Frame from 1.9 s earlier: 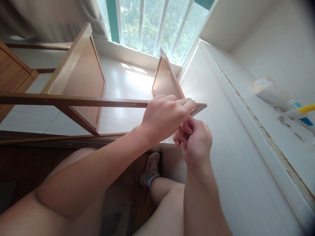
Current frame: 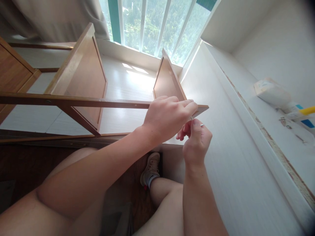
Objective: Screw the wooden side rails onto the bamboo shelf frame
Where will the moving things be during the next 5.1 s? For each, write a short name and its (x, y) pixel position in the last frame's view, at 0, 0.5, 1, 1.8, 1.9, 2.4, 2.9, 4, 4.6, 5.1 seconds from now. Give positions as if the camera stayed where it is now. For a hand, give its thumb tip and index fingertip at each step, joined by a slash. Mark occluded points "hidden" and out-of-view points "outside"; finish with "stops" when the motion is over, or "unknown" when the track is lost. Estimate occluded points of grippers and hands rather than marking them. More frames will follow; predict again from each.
small metal hex key: (195, 123) (192, 118) hidden hidden hidden (188, 116) (195, 113) (190, 114) stops
left hand: (190, 111)/(186, 112) (187, 109)/(186, 112) (190, 109)/(183, 115) (188, 114)/(184, 118) (188, 113)/(187, 116) (181, 110)/(188, 108) (184, 110)/(186, 107) (181, 110)/(193, 103) (178, 110)/(191, 102) (178, 110)/(191, 103)
right hand: (195, 119)/(186, 135) (195, 119)/(186, 136) (194, 114)/(191, 133) (195, 115)/(191, 138) (195, 114)/(191, 138) (190, 117)/(188, 136) (198, 115)/(193, 135) (193, 116)/(184, 134) (191, 115)/(189, 132) (194, 114)/(194, 131)

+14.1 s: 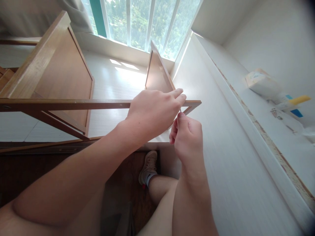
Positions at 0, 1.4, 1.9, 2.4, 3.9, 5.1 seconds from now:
right hand: (180, 112)/(177, 133) (181, 111)/(178, 135) (179, 112)/(177, 134) (183, 112)/(186, 130) (182, 112)/(182, 130) (175, 114)/(176, 134)

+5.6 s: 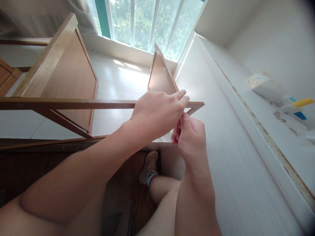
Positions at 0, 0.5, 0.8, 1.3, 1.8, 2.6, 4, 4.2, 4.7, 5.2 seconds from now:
right hand: (182, 110)/(181, 132) (186, 112)/(189, 130) (183, 111)/(183, 132) (180, 112)/(181, 134) (184, 112)/(187, 131) (183, 112)/(187, 130) (185, 112)/(189, 129) (187, 113)/(193, 130) (184, 110)/(186, 130) (181, 111)/(183, 133)

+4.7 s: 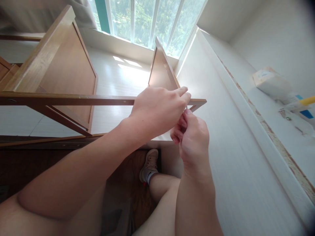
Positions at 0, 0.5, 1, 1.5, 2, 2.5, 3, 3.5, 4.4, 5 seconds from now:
small metal hex key: (187, 109) (185, 110) (185, 110) (186, 110) (186, 109) (187, 109) (188, 115) (187, 115) (190, 115) (186, 114)
right hand: (186, 107)/(187, 128) (182, 108)/(184, 131) (179, 109)/(181, 131) (187, 108)/(188, 127) (188, 110)/(194, 127) (188, 111)/(196, 128) (194, 113)/(189, 131) (191, 119)/(181, 133) (193, 119)/(185, 133) (189, 118)/(180, 134)

